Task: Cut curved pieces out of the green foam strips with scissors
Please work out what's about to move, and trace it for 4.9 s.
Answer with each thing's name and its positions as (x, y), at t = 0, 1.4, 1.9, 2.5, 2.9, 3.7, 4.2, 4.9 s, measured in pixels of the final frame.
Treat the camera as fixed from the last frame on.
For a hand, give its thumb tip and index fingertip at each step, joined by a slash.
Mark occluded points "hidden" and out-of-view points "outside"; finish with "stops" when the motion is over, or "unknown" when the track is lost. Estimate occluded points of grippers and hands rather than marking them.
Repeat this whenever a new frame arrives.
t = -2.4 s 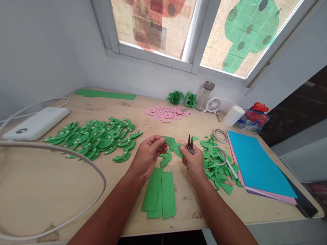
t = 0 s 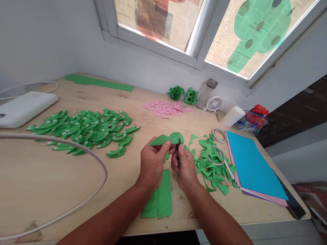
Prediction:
right hand: (181, 144)/(171, 153) (181, 144)/(172, 155) (180, 143)/(171, 156) (179, 144)/(171, 158) (179, 144)/(171, 159) stops

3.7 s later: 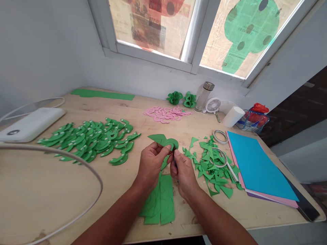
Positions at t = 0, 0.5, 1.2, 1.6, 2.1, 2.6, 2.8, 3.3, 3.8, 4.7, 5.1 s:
curved green foam piece: (165, 141) (165, 139) (166, 139) (166, 138) (167, 138) (168, 138) (168, 138) (169, 139) (172, 138) (173, 139) (173, 140)

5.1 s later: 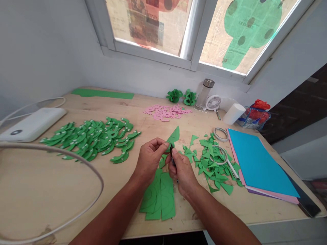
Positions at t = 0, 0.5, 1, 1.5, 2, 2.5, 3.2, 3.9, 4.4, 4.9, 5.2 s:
small black scissors: (172, 155) (171, 155) (171, 155) (171, 155) (172, 156) (172, 156) (172, 156) (174, 154) (195, 143) (190, 146) (191, 146)
curved green foam piece: (173, 138) (173, 139) (174, 139) (174, 141) (175, 142) (175, 142) (175, 143) (176, 142) (175, 147) (169, 138) (171, 138)
left hand: (171, 144)/(167, 150) (170, 144)/(167, 149) (170, 145)/(166, 150) (171, 146)/(168, 150) (172, 146)/(168, 151) (171, 147)/(168, 152) (171, 148)/(168, 153) (174, 150)/(171, 147) (177, 152)/(173, 145) (170, 142)/(162, 133) (180, 148)/(175, 144)
right hand: (173, 147)/(167, 163) (173, 148)/(168, 163) (173, 147)/(168, 163) (173, 147)/(168, 163) (174, 147)/(168, 163) (172, 147)/(168, 164) (171, 147)/(168, 163) (176, 146)/(171, 161) (186, 140)/(188, 147) (180, 144)/(183, 148) (182, 144)/(183, 148)

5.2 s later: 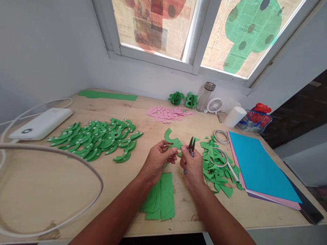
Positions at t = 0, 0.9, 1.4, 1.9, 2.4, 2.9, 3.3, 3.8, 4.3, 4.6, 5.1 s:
small black scissors: (191, 148) (193, 149) (185, 152) (181, 151) (175, 154) stops
left hand: (180, 149)/(176, 146) (181, 149)/(181, 150) (177, 147)/(174, 149) (171, 143)/(168, 146) stops
right hand: (182, 145)/(184, 149) (184, 146)/(184, 149) (176, 150)/(177, 155) (181, 146)/(173, 153) (176, 147)/(168, 160) (175, 148)/(169, 159) (174, 148)/(169, 160) stops

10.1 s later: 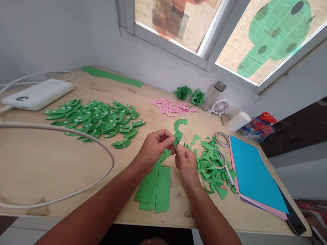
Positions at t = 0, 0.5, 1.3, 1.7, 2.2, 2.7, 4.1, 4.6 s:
small black scissors: (176, 150) (181, 145) (196, 145) (184, 149) (178, 148) stops
curved green foam piece: (178, 132) (172, 131) (185, 140) (180, 132) (178, 133) (180, 136) stops
left hand: (178, 138)/(174, 143) (174, 135)/(169, 139) (184, 147)/(180, 150) (178, 140)/(174, 143) (177, 140)/(173, 144) (179, 141)/(173, 147) stops
right hand: (178, 144)/(173, 157) (183, 142)/(175, 152) (186, 142)/(187, 146) (188, 141)/(176, 150) (181, 142)/(173, 156) stops

